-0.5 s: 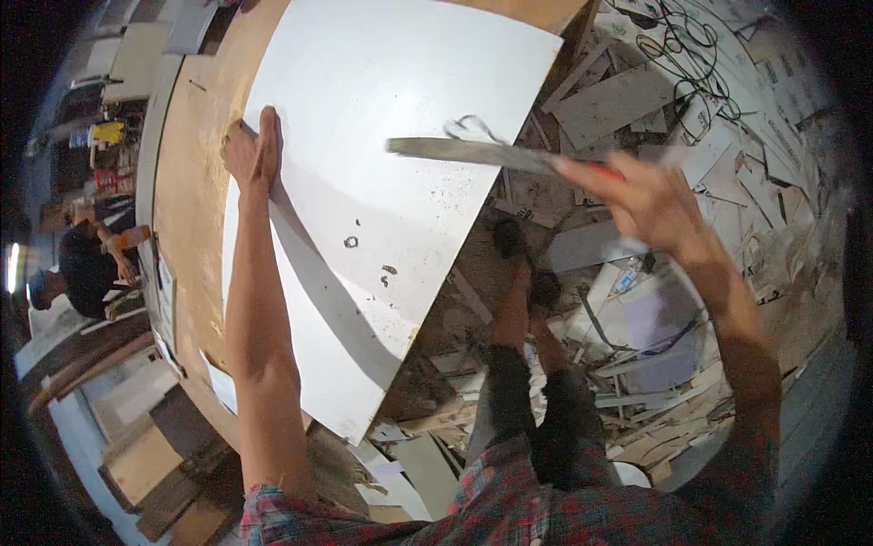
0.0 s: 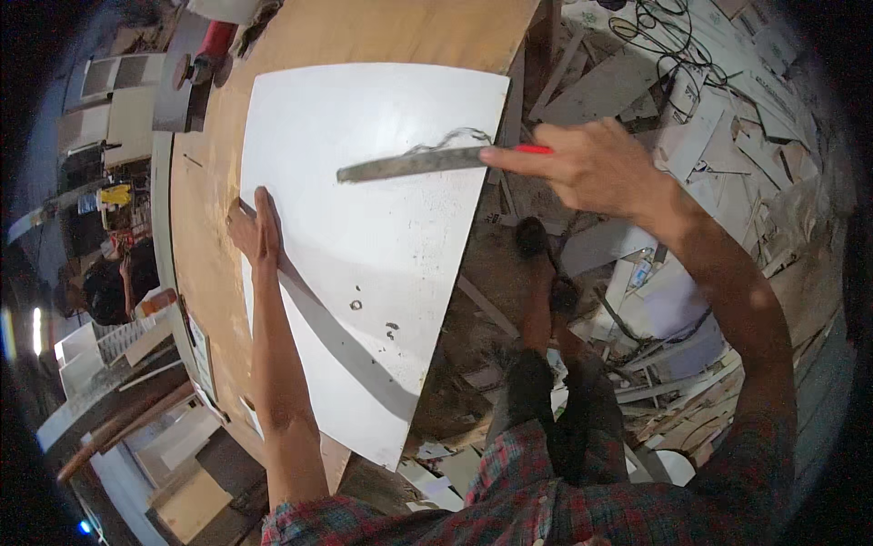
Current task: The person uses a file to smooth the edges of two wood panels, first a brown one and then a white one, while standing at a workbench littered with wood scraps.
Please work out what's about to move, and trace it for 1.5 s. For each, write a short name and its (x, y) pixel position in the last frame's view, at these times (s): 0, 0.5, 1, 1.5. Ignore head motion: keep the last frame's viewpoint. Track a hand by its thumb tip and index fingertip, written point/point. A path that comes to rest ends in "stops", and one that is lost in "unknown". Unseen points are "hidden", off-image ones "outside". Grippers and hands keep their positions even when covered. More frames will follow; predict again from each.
metal file with red handle: (445, 160) (458, 133) (500, 132) (515, 148)
right hand: (557, 166)/(497, 160) (576, 153)/(516, 136) (603, 151)/(552, 130) (612, 166)/(560, 141)

